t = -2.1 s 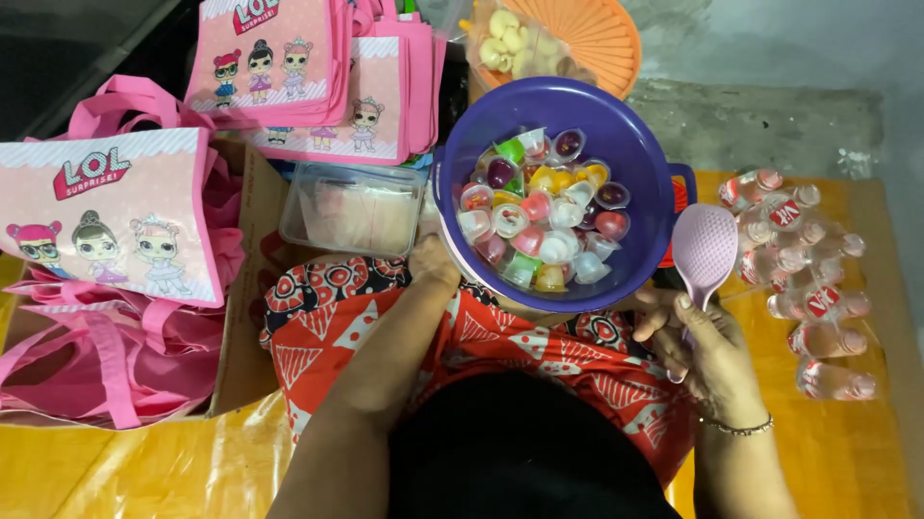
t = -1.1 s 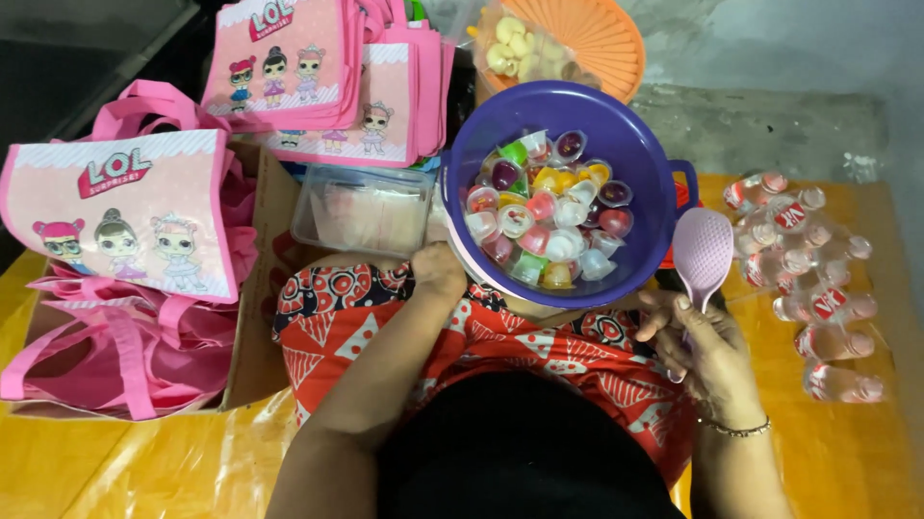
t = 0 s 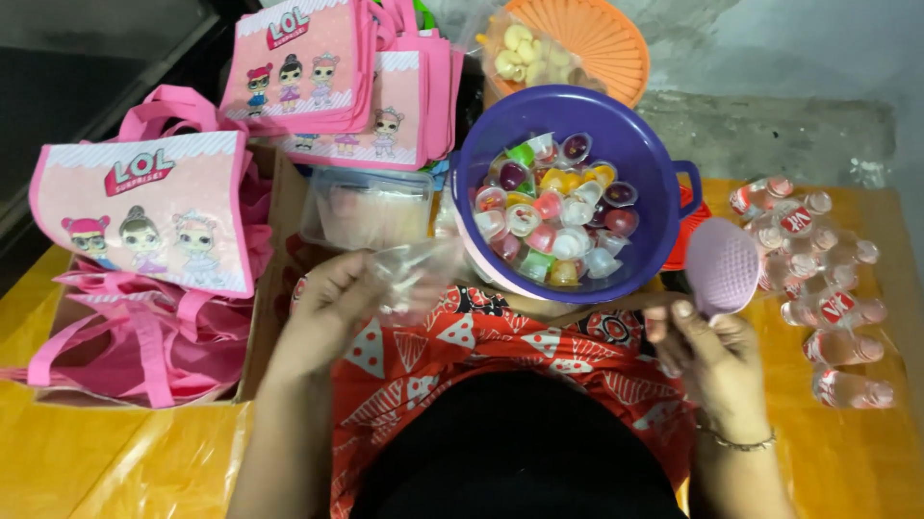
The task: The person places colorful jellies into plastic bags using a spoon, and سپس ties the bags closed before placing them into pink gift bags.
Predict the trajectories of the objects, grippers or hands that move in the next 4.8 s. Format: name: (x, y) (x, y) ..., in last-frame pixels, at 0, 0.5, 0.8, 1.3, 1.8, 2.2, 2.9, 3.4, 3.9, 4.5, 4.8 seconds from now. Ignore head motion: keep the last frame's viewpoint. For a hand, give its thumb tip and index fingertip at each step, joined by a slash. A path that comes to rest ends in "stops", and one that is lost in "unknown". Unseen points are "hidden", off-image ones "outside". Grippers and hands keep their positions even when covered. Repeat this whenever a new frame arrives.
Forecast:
pink plastic rice spoon: (715, 296) (657, 258) (622, 295) (600, 296) (562, 308) (574, 285) (574, 308) (577, 293) (579, 281) (575, 291) (523, 322)
small clear zip bag: (414, 277) (529, 281) (530, 319) (544, 327) (541, 328) (539, 328) (535, 307) (525, 307) (531, 302) (511, 301) (534, 277)
left hand: (379, 284)/(387, 288) (474, 282)/(491, 285) (497, 295)/(495, 271) (568, 370)/(554, 287) (552, 321)/(535, 296) (541, 324)/(525, 280) (514, 331)/(511, 311) (514, 310)/(491, 309) (510, 313)/(494, 318) (497, 337)/(497, 225) (554, 300)/(520, 234)
right hand: (683, 308)/(656, 311) (590, 286)/(586, 286) (567, 307)/(575, 304) (540, 342)/(565, 332) (529, 328)/(549, 314) (564, 300)/(583, 305) (554, 329)/(557, 316) (551, 308)/(563, 299) (564, 297)/(570, 291) (562, 311)/(556, 269) (532, 336)/(519, 277)

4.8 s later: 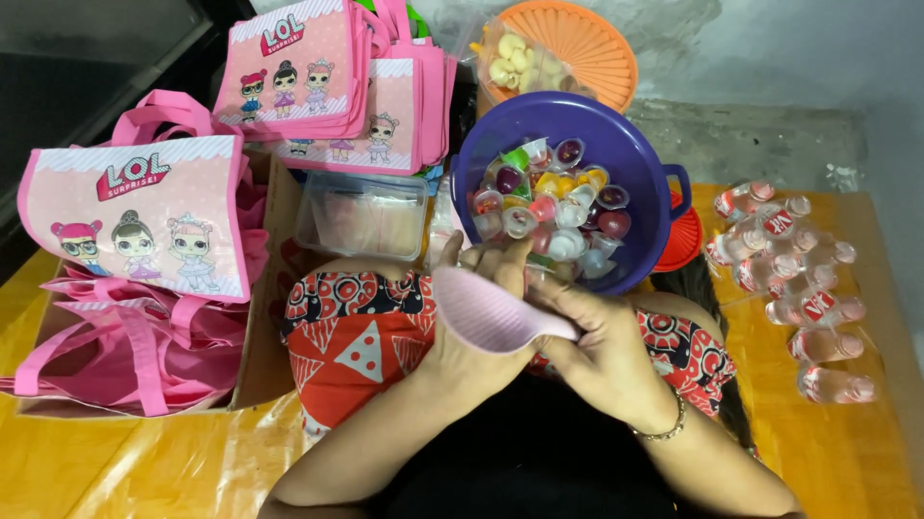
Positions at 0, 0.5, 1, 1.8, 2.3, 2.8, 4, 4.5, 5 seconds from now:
pink plastic rice spoon: (525, 321) (544, 330) (635, 223) (587, 232) (640, 180) (610, 194) (606, 209) (588, 170) (564, 172)
small clear zip bag: (537, 277) (538, 288) (507, 264) (557, 284) (444, 256) (480, 279) (477, 296) (486, 299) (490, 300)
left hand: (556, 299)/(525, 234) (551, 296)/(535, 239) (531, 282)/(510, 235) (581, 286)/(557, 249) (461, 279)/(438, 237) (482, 303)/(478, 255) (478, 317)/(472, 275) (493, 316)/(485, 275) (496, 318)/(488, 277)
right hand: (534, 335)/(522, 277) (549, 346)/(530, 272) (604, 261)/(602, 241) (565, 264)/(581, 256) (686, 202)/(668, 184) (646, 205)/(631, 192) (641, 221)/(625, 196) (605, 175)/(599, 172) (590, 184)/(583, 172)

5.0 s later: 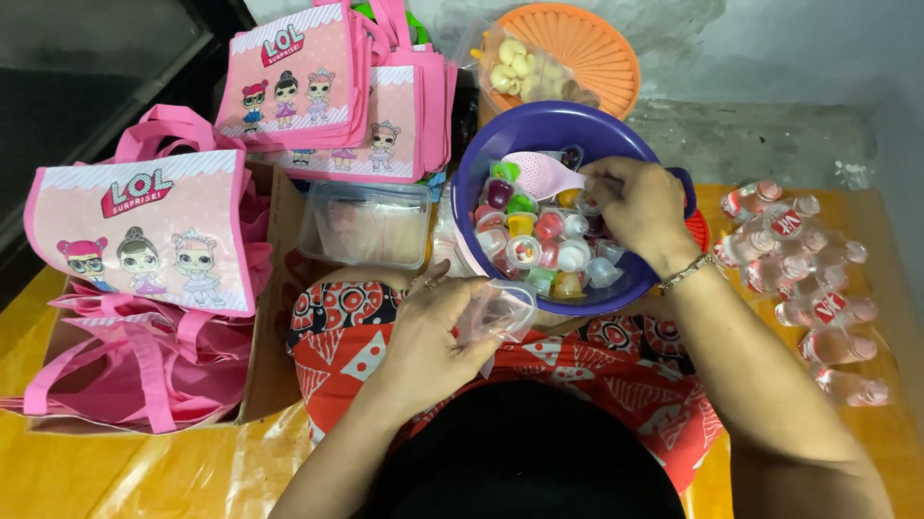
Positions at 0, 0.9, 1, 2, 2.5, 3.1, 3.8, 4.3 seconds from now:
pink plastic rice spoon: (569, 179) (664, 181) (677, 182) (701, 170) (698, 186) (782, 144) (781, 159) (660, 234)
small clear zip bag: (497, 313) (523, 267) (536, 266) (576, 234) (601, 210) (634, 220) (608, 221) (595, 236)
green jelly cup: (504, 172) (577, 197) (594, 208) (560, 286) (588, 279) (606, 300) (565, 275) (562, 285)
left hand: (503, 331)/(494, 290) (535, 278)/(514, 245) (548, 273)/(528, 236) (603, 225)/(580, 194) (607, 219)/(559, 139) (587, 284)/(598, 244) (565, 289)/(578, 245) (546, 254)/(554, 237)
right hand: (595, 191)/(587, 179) (716, 185)/(688, 163) (737, 185)/(705, 165) (694, 244)/(703, 158) (613, 220)/(632, 192) (656, 203)/(661, 201) (658, 212)/(708, 140) (662, 247)/(674, 225)

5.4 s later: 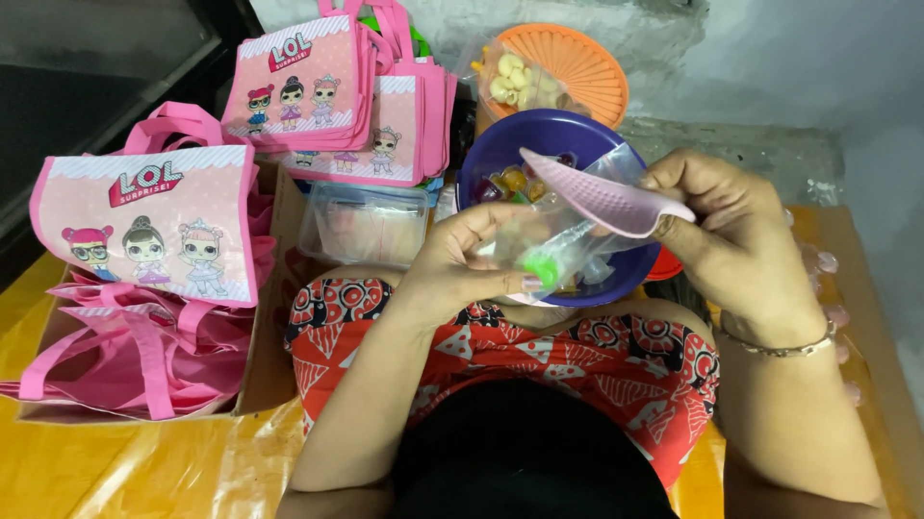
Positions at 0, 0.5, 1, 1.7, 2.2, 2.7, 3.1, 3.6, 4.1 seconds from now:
pink plastic rice spoon: (635, 209) (585, 175) (616, 171) (568, 180) (552, 180) (550, 192) (566, 197) (573, 204) (591, 204)
small clear zip bag: (570, 234) (542, 211) (492, 206) (450, 213) (456, 207) (503, 183) (542, 173) (549, 157) (578, 187)
green jelly cup: (540, 270) (523, 234) hidden hidden hidden hidden hidden hidden hidden
left hand: (523, 288)/(530, 214) (559, 276)/(498, 152) (503, 251)/(480, 198) (485, 243)/(453, 207) (476, 225)/(454, 207) (504, 224)/(477, 185) (527, 210)/(514, 143) (534, 194)/(517, 148) (542, 212)/(553, 186)
right hand: (648, 227)/(643, 204) (589, 199)/(595, 201) (623, 205)/(624, 176) (587, 198)/(591, 185) (578, 195)/(574, 181) (576, 204)/(573, 192) (577, 208)/(573, 197) (599, 216)/(596, 206) (604, 213)/(600, 204)

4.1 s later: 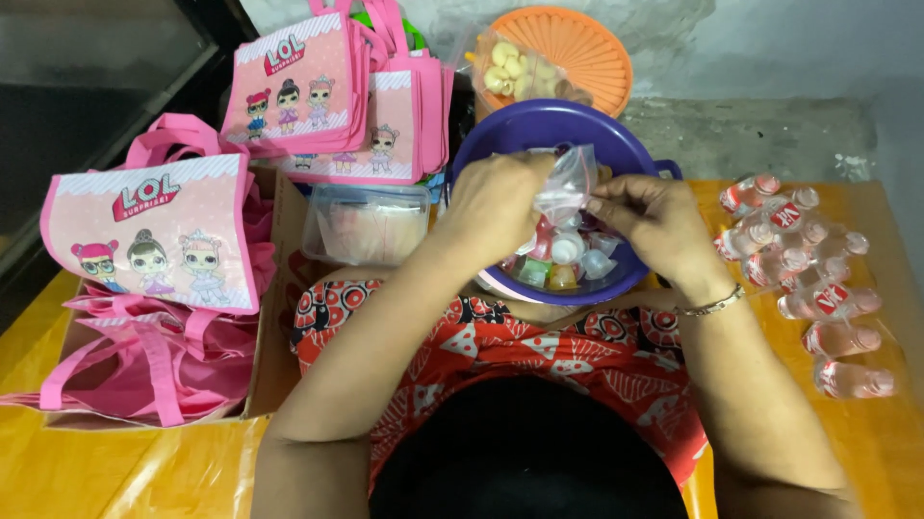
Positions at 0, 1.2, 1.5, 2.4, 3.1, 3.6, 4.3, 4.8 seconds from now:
pink plastic rice spoon: (580, 199) (624, 253) (608, 237) (600, 258) (597, 269) (608, 240) (618, 160) (610, 148)
small clear zip bag: (566, 182) (515, 276) (516, 276) (549, 293) (531, 209) (545, 223) (578, 215) (582, 220)
green jelly cup: hidden hidden (490, 330) (537, 322) (547, 290) (555, 268) (582, 262) (572, 263)
purple jelly cup: hidden (529, 265) (519, 253) (531, 284) (509, 228) (532, 231) (565, 236) (562, 242)
left hand: (531, 209)/(541, 182) (543, 326)/(498, 251) (536, 317)/(517, 257) (544, 288)/(531, 276) (523, 213)/(513, 179) (549, 207)/(522, 192) (562, 258)/(554, 210) (561, 255)/(556, 222)
right hand: (593, 208)/(590, 199) (686, 260)/(656, 240) (663, 247)/(639, 229) (657, 245)/(631, 238) (577, 295)/(581, 226) (581, 253)/(586, 246) (584, 190)/(596, 175) (597, 211)/(600, 211)

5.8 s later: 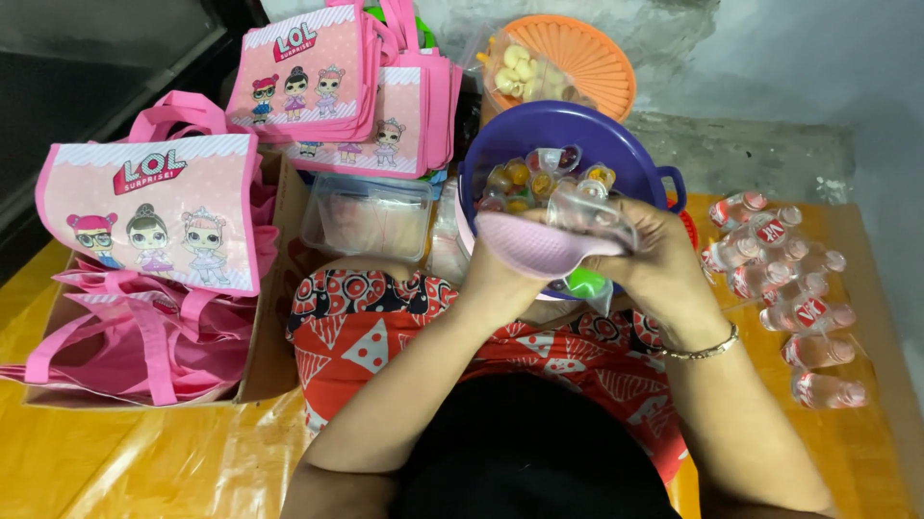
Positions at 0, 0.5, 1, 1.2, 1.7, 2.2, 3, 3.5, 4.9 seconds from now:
pink plastic rice spoon: (566, 248) (674, 228) (594, 223) (596, 189) (560, 234) (601, 126) (632, 213) (599, 223) (610, 220)
small clear zip bag: (586, 238) (577, 245) (584, 261) (584, 243) (544, 198) (536, 187) (514, 186) (523, 198) (496, 215)
green jelly cup: (585, 281) (565, 289) (566, 288) (569, 285) (539, 256) (510, 228) (476, 236) (476, 248) (458, 262)
purple jelly cup: (551, 277) (535, 286) (537, 287) (529, 270) (510, 235) (490, 199) (460, 204) (461, 212) (443, 227)
left hand: (575, 257)/(576, 228) (562, 261)/(556, 245) (573, 266)/(565, 233) (548, 278)/(564, 235) (529, 276)/(527, 201) (497, 220)/(498, 171) (463, 222)/(465, 173) (470, 222)/(470, 185) (449, 245)/(452, 201)
right hand: (576, 265)/(585, 235) (648, 238)/(666, 168) (641, 238)/(623, 212) (629, 208)/(628, 188) (588, 242)/(583, 221) (596, 167)/(590, 149) (661, 234)/(663, 212) (614, 240)/(611, 228) (630, 234)/(636, 222)

